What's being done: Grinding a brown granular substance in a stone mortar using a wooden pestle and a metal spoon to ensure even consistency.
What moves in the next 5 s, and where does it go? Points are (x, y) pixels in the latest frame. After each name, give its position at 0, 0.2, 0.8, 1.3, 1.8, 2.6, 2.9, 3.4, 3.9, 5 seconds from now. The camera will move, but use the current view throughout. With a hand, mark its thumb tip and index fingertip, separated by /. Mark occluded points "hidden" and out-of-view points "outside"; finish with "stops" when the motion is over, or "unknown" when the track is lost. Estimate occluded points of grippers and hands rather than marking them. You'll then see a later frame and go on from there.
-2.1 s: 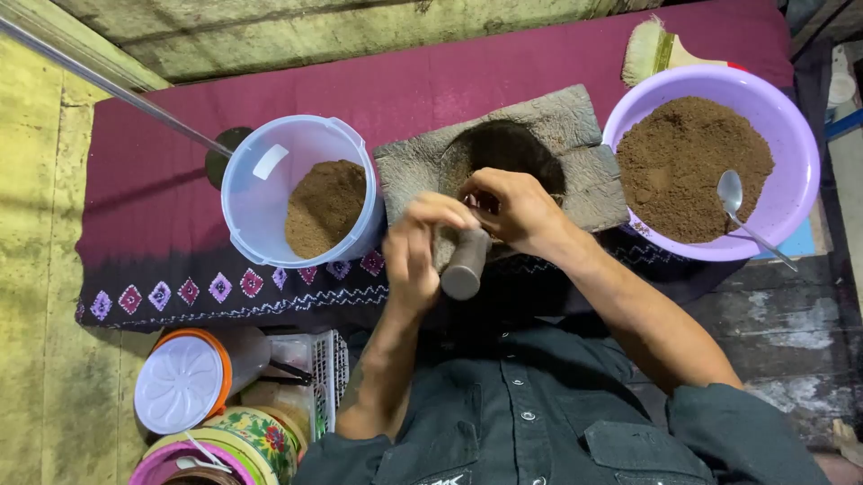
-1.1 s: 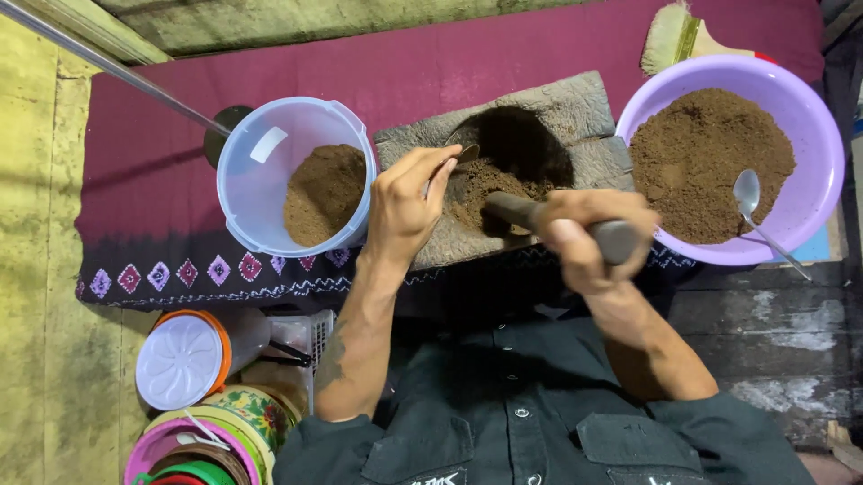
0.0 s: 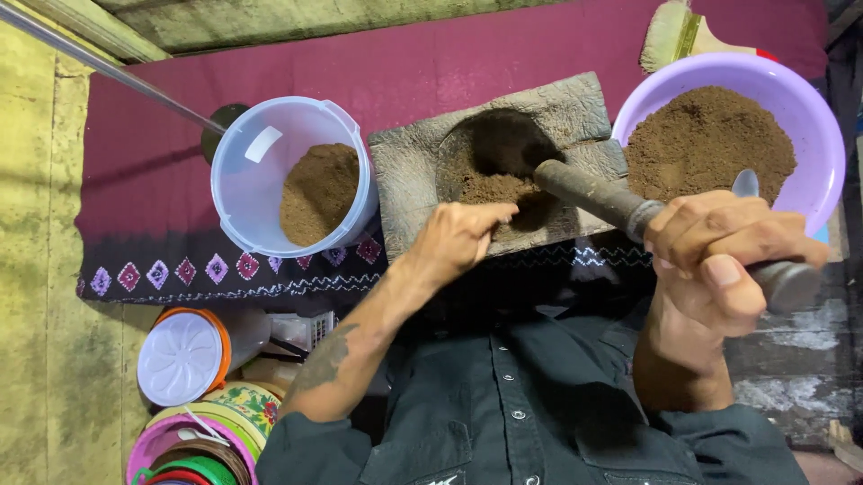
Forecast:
wooden pestle: (647, 220) (634, 215) (614, 235) (575, 229) (536, 224) (630, 245) (625, 237) (547, 215) (585, 248) (550, 236)
small metal spoon: (503, 189) (506, 197) (480, 197) (463, 184) (457, 182) (482, 128) (523, 153) (475, 161) (477, 162) (479, 167)
left hand: (480, 219)/(514, 208) (472, 207)/(506, 185) (448, 204)/(487, 182) (447, 199)/(455, 181) (444, 205)/(452, 182) (488, 135)/(486, 140) (514, 158)/(520, 167) (469, 167)/(482, 157) (475, 166)/(483, 152) (477, 172)/(485, 156)
right hand: (714, 261)/(709, 276) (699, 251)/(694, 268) (655, 262)/(666, 276) (618, 247)/(637, 264) (566, 233)/(600, 258) (669, 298)/(691, 315) (670, 284)/(697, 308) (556, 214)/(575, 243) (674, 294)/(656, 314) (582, 270)/(604, 286)

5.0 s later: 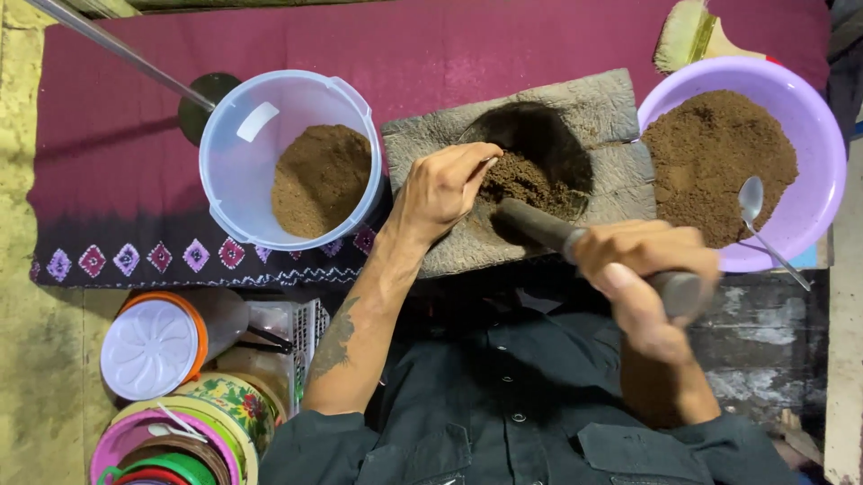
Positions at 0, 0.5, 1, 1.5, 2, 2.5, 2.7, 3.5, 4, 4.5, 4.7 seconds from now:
wooden pestle: (580, 245) (570, 242) (586, 233) (666, 278) (676, 257) (599, 252) (638, 293) (569, 237) (680, 249) (661, 246) (652, 246)
small metal spoon: (491, 160) (493, 163) (485, 152) (495, 103) (491, 141) (480, 163) (486, 165) (482, 154) (484, 106) (495, 173) (468, 160)
left hand: (487, 165)/(498, 149) (491, 169)/(501, 154) (480, 154)/(488, 146) (499, 107)/(503, 108) (479, 152)/(494, 137) (470, 181)/(482, 165) (475, 180)/(492, 167) (476, 159)/(489, 146) (481, 114)/(489, 111) (491, 180)/(514, 165) (457, 170)/(472, 152)
right hand: (615, 285)/(632, 301) (582, 274)/(596, 297) (587, 266)/(596, 294) (710, 362)/(708, 378) (751, 309)/(759, 336) (611, 281)/(618, 304) (595, 281)/(602, 307) (575, 273)/(599, 296) (725, 306)/(732, 331) (719, 297)/(733, 316) (706, 280)/(725, 316)

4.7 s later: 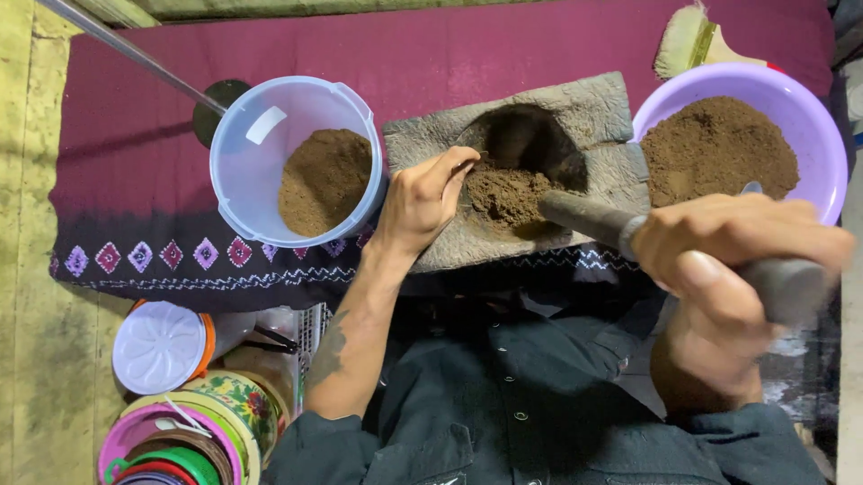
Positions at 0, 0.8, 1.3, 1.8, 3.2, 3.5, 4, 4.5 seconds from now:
wooden pestle: (642, 238) (565, 222) (570, 230) (598, 242) (575, 211) (620, 229) (590, 228) (621, 246)
small metal spoon: (472, 162) (474, 158) (473, 150) (473, 154) (475, 155) (470, 154) (471, 149) (551, 148)
left hand: (461, 171)/(475, 154) (472, 162)/(483, 150) (473, 154)/(482, 143) (471, 155)/(483, 147) (468, 158)/(480, 151) (467, 153)/(475, 145) (467, 156)/(478, 141) (537, 150)/(553, 154)
right hand: (693, 270)/(713, 306) (583, 242)/(594, 263) (610, 245)/(646, 223) (665, 273)/(682, 302) (575, 205)/(589, 248) (664, 255)/(700, 284) (627, 252)/(650, 282) (669, 292)/(678, 313)

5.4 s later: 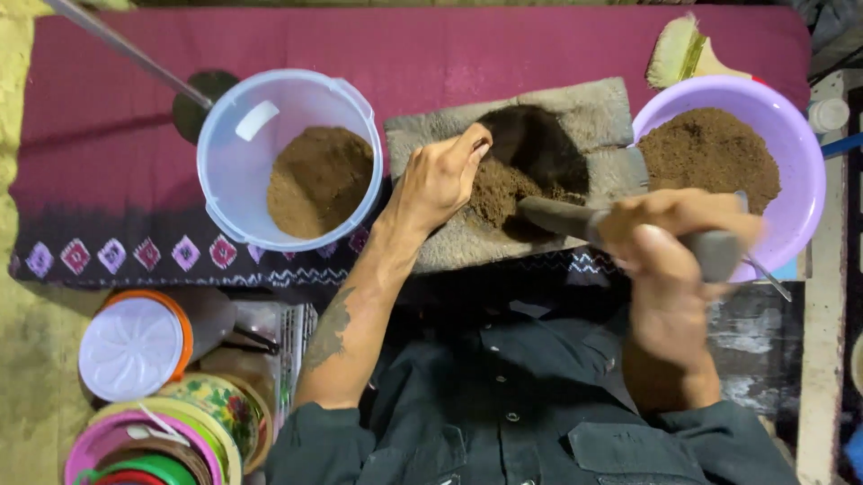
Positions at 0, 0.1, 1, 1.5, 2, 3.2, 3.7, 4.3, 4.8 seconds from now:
wooden pestle: (601, 228) (624, 248) (546, 233) (601, 235) (631, 243) (647, 252) (665, 246) (586, 222) (552, 240)
small metal spoon: (481, 144) (480, 149) (484, 145) (477, 139) (475, 144) (487, 139) (483, 174) (471, 165) (464, 165)
left hand: (476, 151)/(486, 144) (475, 154)/(485, 144) (482, 146)/(493, 137) (477, 145)/(483, 135) (476, 147)/(480, 141) (484, 141)/(486, 140) (485, 180)/(495, 176) (465, 171)/(475, 159) (462, 169)/(471, 159)
right hand: (644, 235)/(656, 252) (693, 276)/(711, 305) (557, 258)/(567, 277) (649, 255)/(654, 247) (698, 271)/(701, 297) (682, 302)/(688, 321) (711, 280)/(725, 311) (619, 224)/(626, 250) (566, 260)/(582, 285)

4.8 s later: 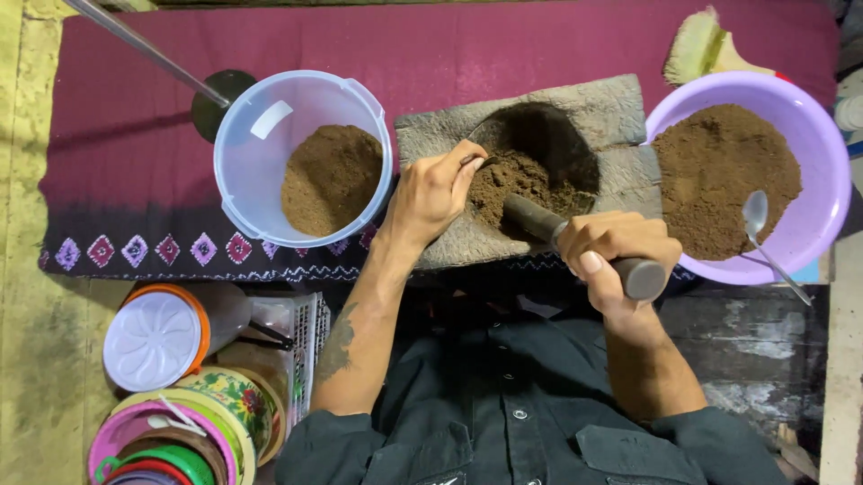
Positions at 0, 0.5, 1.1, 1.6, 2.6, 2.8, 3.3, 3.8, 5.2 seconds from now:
wooden pestle: (566, 237) (556, 239) (540, 234) (648, 255) (631, 237) (581, 226) (596, 248) (605, 263) (592, 225)
small metal spoon: (476, 159) (488, 160) (482, 159) (501, 141) (491, 148) (491, 146) (487, 148) stops
left hand: (474, 163)/(483, 152) (482, 160)/(496, 156) (482, 165)/(491, 150) (490, 145)/(501, 129) (472, 157)/(486, 138) (480, 154)/(491, 145) stops
right hand: (581, 258)/(596, 283) (558, 263)/(582, 292) (539, 264)/(576, 288) (697, 311)/(709, 328) (656, 262)/(686, 291) (590, 246)/(603, 270) (643, 281)/(683, 301) (678, 314)/(696, 328) (619, 228)/(632, 264)

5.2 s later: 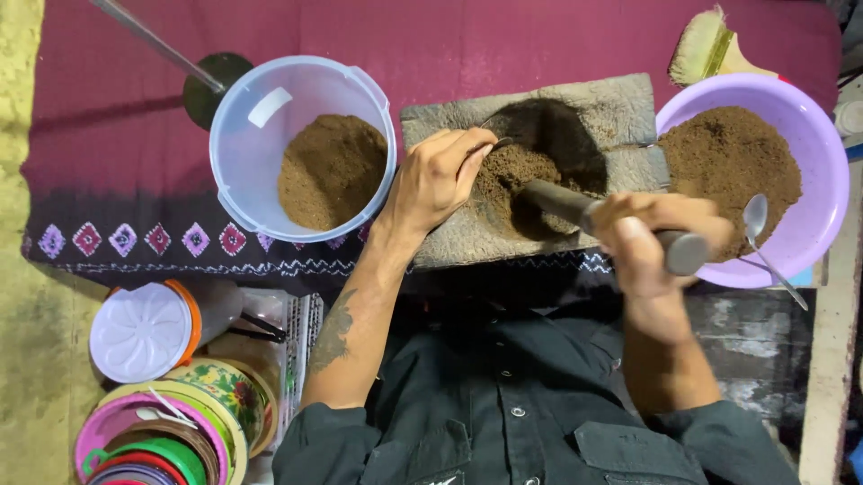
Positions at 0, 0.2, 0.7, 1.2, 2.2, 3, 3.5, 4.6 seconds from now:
wooden pestle: (597, 217) (606, 230) (637, 248) (655, 247) (578, 229) (601, 232) (561, 229) (648, 250)
small metal spoon: (492, 144) (487, 136) (567, 135) (499, 134) (486, 138) (484, 133) (485, 138) (567, 131)
left hand: (482, 150)/(494, 139) (478, 140)/(486, 130) (548, 129)/(553, 145) (493, 140)/(494, 143) (484, 145)/(488, 140) (484, 136)/(486, 129) (484, 141)/(489, 131) (557, 130)/(554, 149)
right hand: (626, 221)/(638, 257) (628, 254)/(631, 277) (662, 290)/(670, 317) (680, 285)/(700, 319) (592, 247)/(599, 275) (638, 256)/(650, 276) (581, 241)/(592, 270) (686, 302)/(695, 323)

